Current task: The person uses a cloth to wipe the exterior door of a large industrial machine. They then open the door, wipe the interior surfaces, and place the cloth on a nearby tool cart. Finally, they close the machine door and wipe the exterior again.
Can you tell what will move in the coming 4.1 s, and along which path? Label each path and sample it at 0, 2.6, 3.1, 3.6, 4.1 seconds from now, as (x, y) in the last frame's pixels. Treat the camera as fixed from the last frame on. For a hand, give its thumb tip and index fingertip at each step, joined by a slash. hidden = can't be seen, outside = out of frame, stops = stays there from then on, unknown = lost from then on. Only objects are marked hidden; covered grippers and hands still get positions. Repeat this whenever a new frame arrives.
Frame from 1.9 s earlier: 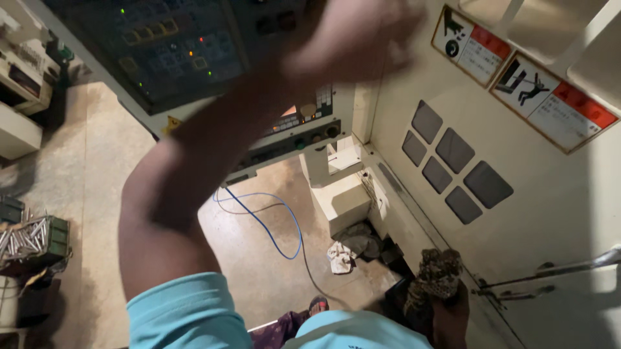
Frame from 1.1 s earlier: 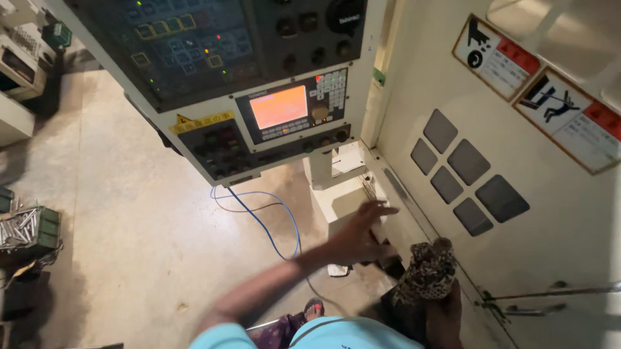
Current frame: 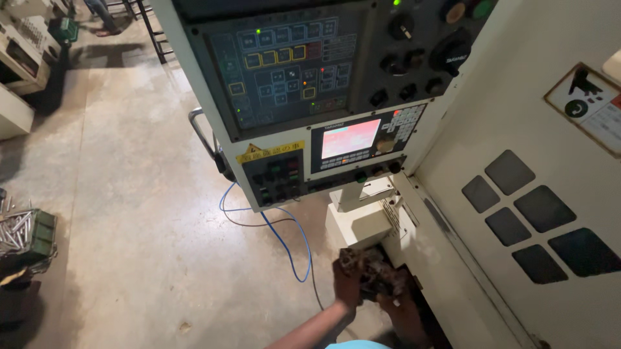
patterned wiping cloth: (374, 272) (339, 294) (340, 300) (358, 289) (403, 294)
left hand: (363, 263)/(353, 257) (323, 272)/(338, 274) (329, 279)/(335, 278) (340, 264)/(361, 260) (392, 272)/(411, 280)

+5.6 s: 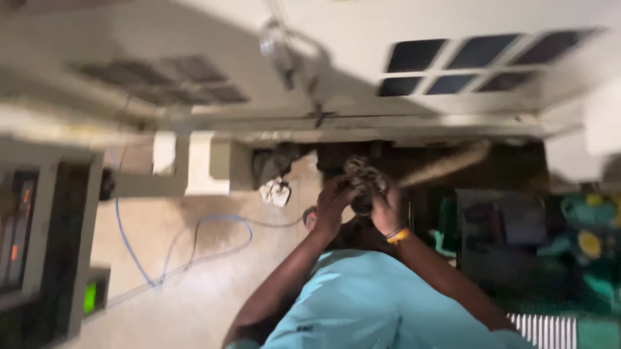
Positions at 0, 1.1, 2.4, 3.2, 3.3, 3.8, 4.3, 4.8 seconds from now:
patterned wiping cloth: (365, 182) (279, 65) (261, 62) (290, 70) (293, 71) (299, 65) (299, 63) (297, 72)
cream sliding machine door with metal handle: (165, 48) (165, 48) outside (126, 0) outside outside outside outside
cream sliding machine door with paper sheet: (456, 48) (456, 48) (441, 55) (461, 4) outside outside outside outside
left hand: (355, 193)/(351, 175) (291, 75)/(273, 38) (276, 67)/(262, 28) (300, 73)/(291, 33) (301, 75)/(292, 32) (312, 70)/(297, 46) (310, 71)/(293, 51) (309, 80)/(294, 55)
right hand: (370, 186)/(366, 177) (339, 52)/(342, 38) (322, 72)/(336, 47) (324, 80)/(334, 51) (315, 80)/(328, 54) (305, 79)/(308, 55) (305, 76)/(300, 54) (306, 82)/(316, 57)

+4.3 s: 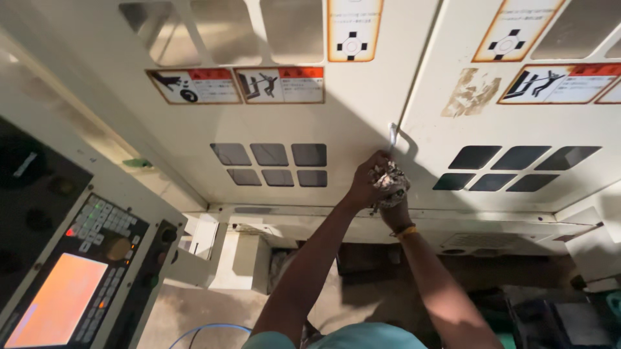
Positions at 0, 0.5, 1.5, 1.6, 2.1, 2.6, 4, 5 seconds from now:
cream sliding machine door with metal handle: (262, 102) (261, 86) (258, 80) (260, 82) (265, 83) (263, 88) (264, 88) (266, 82)
cream sliding machine door with paper sheet: (524, 102) (552, 102) (552, 101) (551, 103) (544, 106) (544, 109) (555, 97) (559, 97)
right hand: (375, 190)/(373, 175) (376, 195)/(385, 177) (374, 195)/(381, 176) (375, 196)/(384, 176) (374, 195)/(385, 176) (373, 199)/(385, 177) (377, 194)/(382, 178) (378, 202)/(394, 177)

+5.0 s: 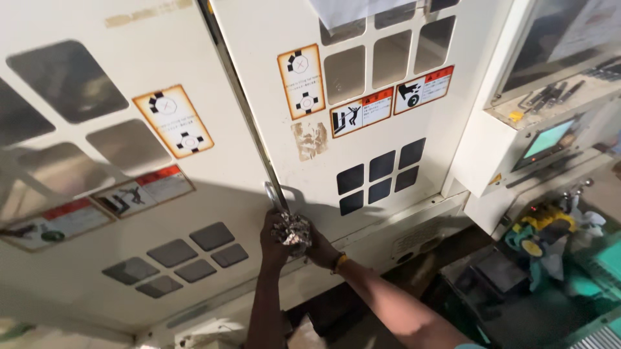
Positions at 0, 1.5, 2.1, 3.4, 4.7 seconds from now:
patterned wiping cloth: (291, 232) (302, 227) (309, 223) (300, 238) (295, 237)
cream sliding machine door with metal handle: (126, 194) (133, 173) (131, 182) (127, 189) (129, 189)
cream sliding machine door with paper sheet: (359, 116) (358, 119) (360, 112) (367, 110) (368, 99)
left hand: (299, 232)/(285, 221) (306, 229)/(296, 223) (316, 228)/(303, 218) (301, 235)/(292, 228) (296, 229)/(287, 221)
right hand: (294, 247)/(297, 218) (294, 260)/(292, 243) (296, 247)/(287, 235) (296, 252)/(294, 248) (291, 251)/(290, 239)

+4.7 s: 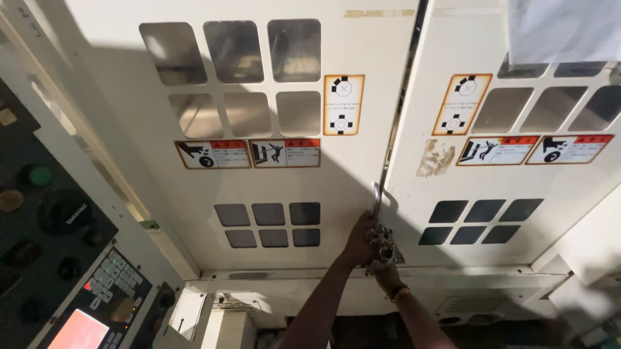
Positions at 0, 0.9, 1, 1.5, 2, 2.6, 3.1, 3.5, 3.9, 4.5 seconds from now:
patterned wiping cloth: (382, 246) (380, 247) (379, 247) (379, 247) (379, 248) (379, 250) (380, 247) (378, 248) (380, 251) (380, 261)
left hand: (386, 239)/(380, 228) (384, 243)/(377, 234) (383, 241)/(377, 232) (385, 244)/(377, 234) (384, 243)/(376, 233) (384, 242)/(377, 232) (385, 245)/(378, 230) (382, 248)/(376, 235) (385, 253)/(379, 236) (369, 264)/(369, 241)
right hand: (361, 258)/(363, 247) (366, 254)/(366, 242) (365, 253)/(367, 241) (365, 252)/(370, 235) (367, 251)/(368, 240) (366, 250)/(369, 233) (367, 251)/(373, 233) (366, 252)/(370, 234) (369, 259)/(372, 239) (374, 267)/(376, 246)

